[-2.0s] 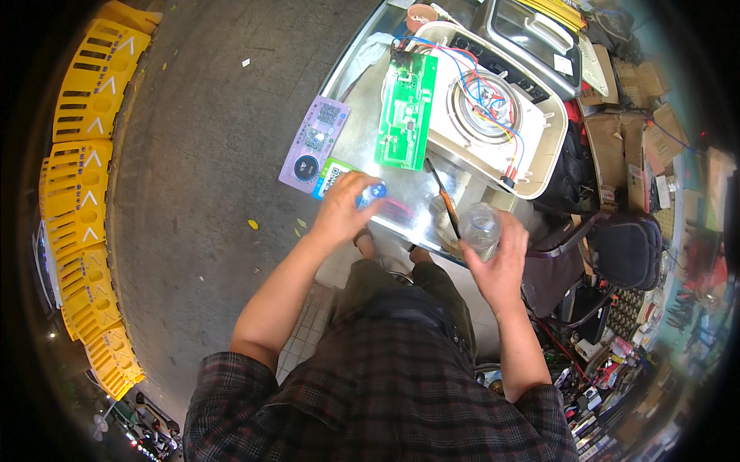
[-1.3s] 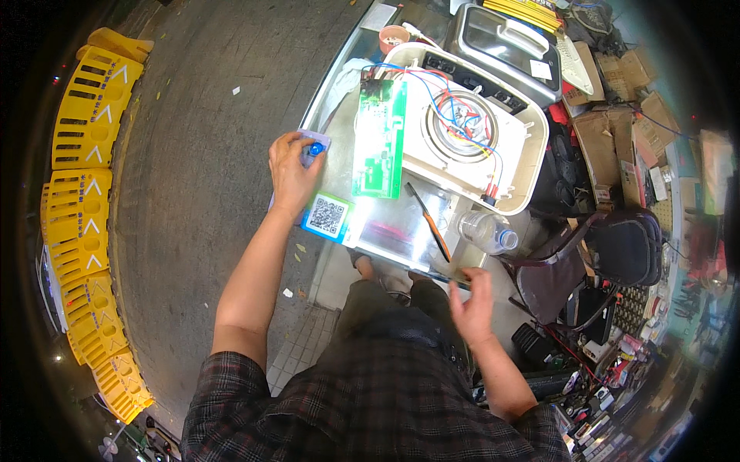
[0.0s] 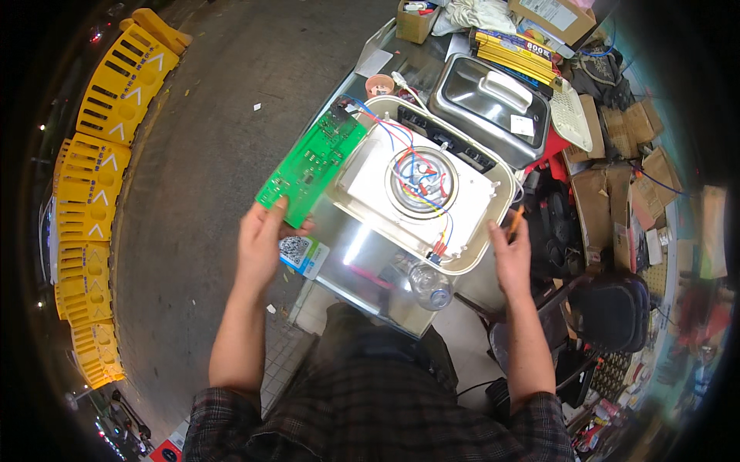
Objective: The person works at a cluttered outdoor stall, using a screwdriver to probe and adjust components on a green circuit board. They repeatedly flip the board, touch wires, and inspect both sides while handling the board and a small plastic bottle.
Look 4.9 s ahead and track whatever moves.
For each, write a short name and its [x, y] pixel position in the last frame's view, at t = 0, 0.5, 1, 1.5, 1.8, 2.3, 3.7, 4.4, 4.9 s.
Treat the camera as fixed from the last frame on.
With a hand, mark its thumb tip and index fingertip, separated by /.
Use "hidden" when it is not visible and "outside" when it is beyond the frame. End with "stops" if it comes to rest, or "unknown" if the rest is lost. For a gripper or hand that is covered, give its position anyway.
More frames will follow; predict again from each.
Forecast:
green circuit board: [312, 165] [274, 149] [266, 144] [330, 173] [356, 153] [332, 225] [302, 200] [304, 194] [308, 194]
orange and black toothbrush: [517, 217] [499, 178] [486, 167] [330, 119] [351, 99] [324, 206] [400, 131] [409, 123] [411, 134]
cream cooker base with wiring: [421, 182] [406, 173] [393, 168] stops
left hand: [281, 198]/[297, 198] [233, 165]/[236, 139] [225, 154]/[229, 155] [361, 247]/[323, 207] [325, 230]/[306, 192] [303, 188]/[329, 181] [289, 166]/[311, 170] [294, 165]/[317, 167] [298, 164]/[321, 170]
right hand: [490, 225]/[501, 216] [482, 204]/[493, 185] [467, 186]/[480, 185] [326, 143]/[324, 141] [361, 141]/[350, 129] [357, 237]/[350, 206] [401, 155]/[408, 151] [408, 147]/[417, 147] [405, 156]/[412, 161]

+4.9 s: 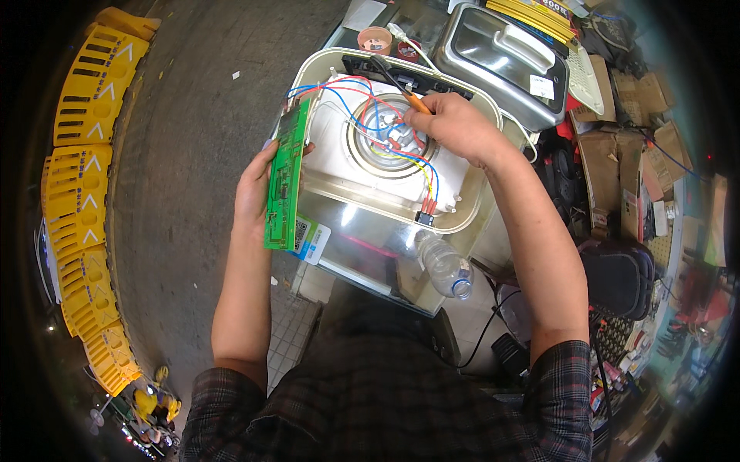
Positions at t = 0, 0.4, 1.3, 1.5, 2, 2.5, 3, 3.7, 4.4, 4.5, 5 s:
green circuit board: [288, 173] [290, 174] [362, 207] [346, 223] [353, 228] [352, 216] [329, 212] [277, 154] [280, 145] [270, 139] [260, 131]
orange and black toothbrush: [406, 92] [410, 101] [447, 282] [413, 306] [421, 307] [420, 294] [407, 269] [542, 209] [471, 136] [355, 212] [305, 203]
left hand: [273, 140]/[300, 143] [273, 139]/[303, 140] [299, 191]/[328, 168] [268, 212]/[271, 199] [297, 178]/[282, 158] [299, 173]/[289, 158] [302, 215]/[286, 188] [253, 149]/[285, 142] [259, 139]/[284, 136] [252, 135]/[270, 134] [242, 121]/[256, 119]
right hand: [401, 119]/[408, 123] [408, 120]/[416, 133] [389, 280]/[408, 231] [375, 293]/[385, 253] [378, 293]/[389, 256] [380, 278]/[392, 239] [359, 266]/[363, 227] [514, 215]/[507, 201] [454, 156]/[464, 105] [371, 258]/[372, 210] [308, 232]/[308, 202]

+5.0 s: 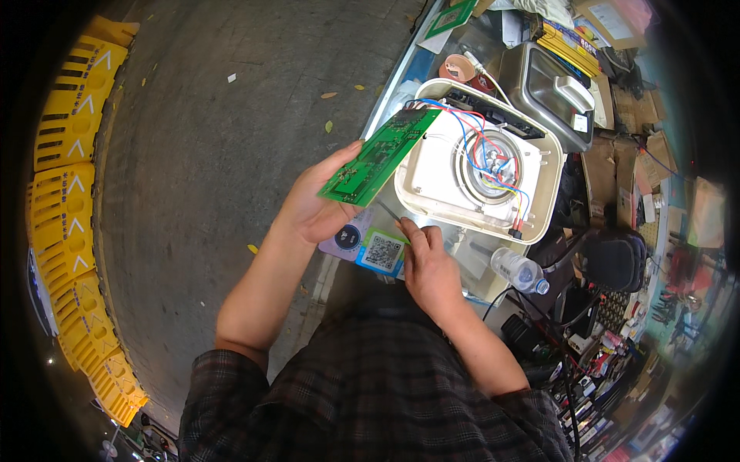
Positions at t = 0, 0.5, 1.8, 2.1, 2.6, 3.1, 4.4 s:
green circuit board: [379, 157] [384, 159] [377, 161] [378, 162] [377, 165] [397, 177] [407, 181]
orange and black toothbrush: [402, 224] [448, 292] [396, 227] [389, 213] [389, 216] [468, 133] [434, 110]
left hand: [351, 143]/[373, 144] [351, 150]/[384, 149] [333, 177]/[349, 159] [330, 174]/[349, 157] [331, 176]/[348, 157] [354, 187]/[370, 171] [363, 194]/[375, 177]
right hand: [408, 251]/[407, 223] [450, 308]/[456, 298] [420, 267]/[406, 224] [402, 256]/[393, 210] [405, 267]/[393, 217] [518, 172]/[490, 137] [482, 116]/[443, 100]

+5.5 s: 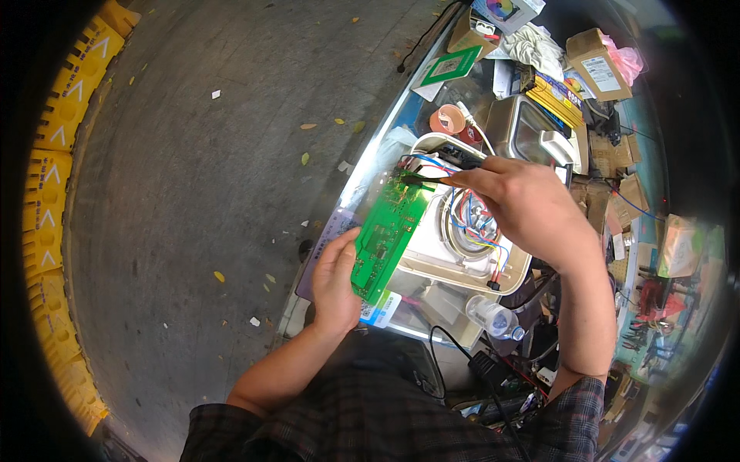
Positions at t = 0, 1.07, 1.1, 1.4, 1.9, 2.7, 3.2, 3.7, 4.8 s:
green circuit board: [388, 237] [364, 216] [364, 216] [369, 222] [386, 230] stops
orange and black toothbrush: [445, 181] [376, 262] [373, 262] [379, 267] [438, 189] [431, 181] [426, 175] [434, 179] [438, 189]
left hand: [347, 246]/[357, 231] [315, 216]/[337, 204] [315, 216]/[336, 203] [317, 220]/[337, 205] [345, 237]/[362, 226] [350, 242]/[365, 230] stops
right hand: [481, 191]/[446, 172] [394, 304]/[382, 267] [392, 303]/[381, 265] [395, 305]/[383, 268] [481, 225]/[457, 197] [471, 209]/[442, 181] [471, 206]/[443, 179] [477, 204]/[450, 180] [485, 215]/[455, 189]

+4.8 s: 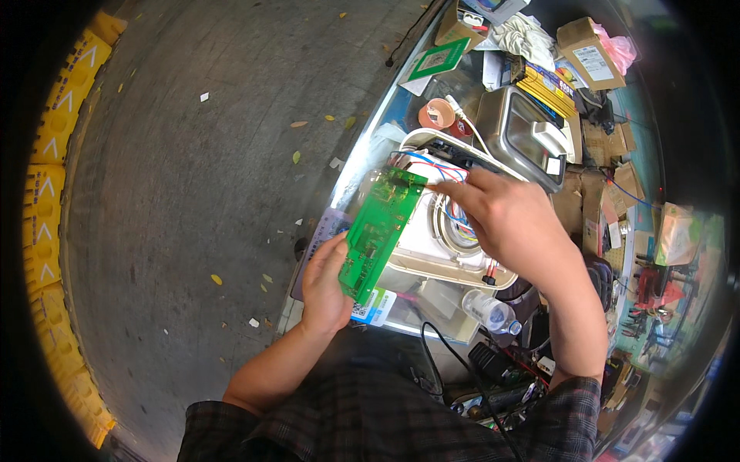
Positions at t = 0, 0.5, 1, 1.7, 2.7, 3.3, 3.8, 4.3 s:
green circuit board: [380, 233] [380, 234] [380, 236] [379, 237] [352, 217] [373, 229] stops
orange and black toothbrush: [428, 186] [416, 193] [415, 187] [448, 228] [362, 254] [436, 195] [412, 173] [407, 190]
left hand: [337, 246]/[351, 232] [337, 245]/[352, 232] [339, 247]/[352, 233] [339, 252]/[351, 236] [309, 219]/[329, 203] [330, 238]/[347, 221] [339, 241]/[353, 225] [339, 242]/[352, 226]
right hand: [477, 211]/[445, 186] [461, 213]/[430, 194] [458, 210]/[433, 188] [494, 261]/[473, 232] [382, 292]/[370, 255] [476, 226]/[459, 202] [452, 188]/[421, 169] [453, 202]/[426, 184]

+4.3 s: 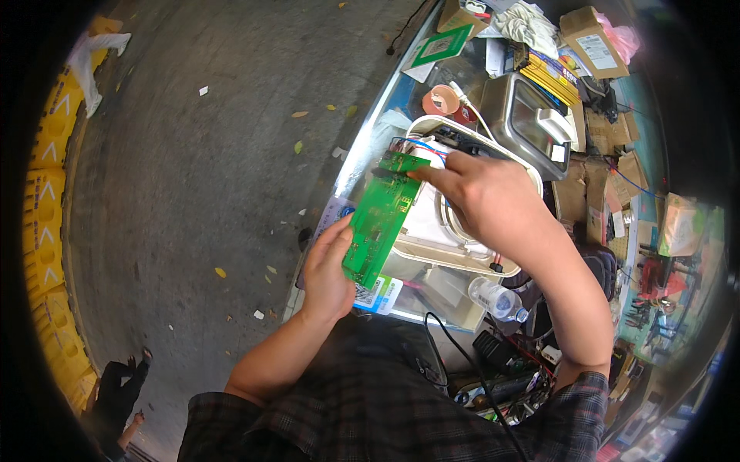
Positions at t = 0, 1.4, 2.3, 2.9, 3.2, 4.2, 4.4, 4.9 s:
orange and black toothbrush: [414, 176] [450, 177] [432, 165] [425, 155] [417, 171] [396, 281] [403, 287] [423, 303]
left hand: [345, 230]/[358, 214] [343, 235]/[357, 216] [343, 234]/[358, 216] [347, 236]/[360, 217] [349, 237]/[362, 218] [333, 264]/[349, 248] [322, 264]/[321, 249] [349, 229]/[347, 204]
right hand: [460, 188]/[433, 170] [488, 196]/[460, 175] [479, 182]/[447, 166] [464, 173]/[438, 159] [459, 188]/[429, 170] [396, 296]/[393, 271] [384, 288]/[382, 267] [380, 286]/[373, 267]

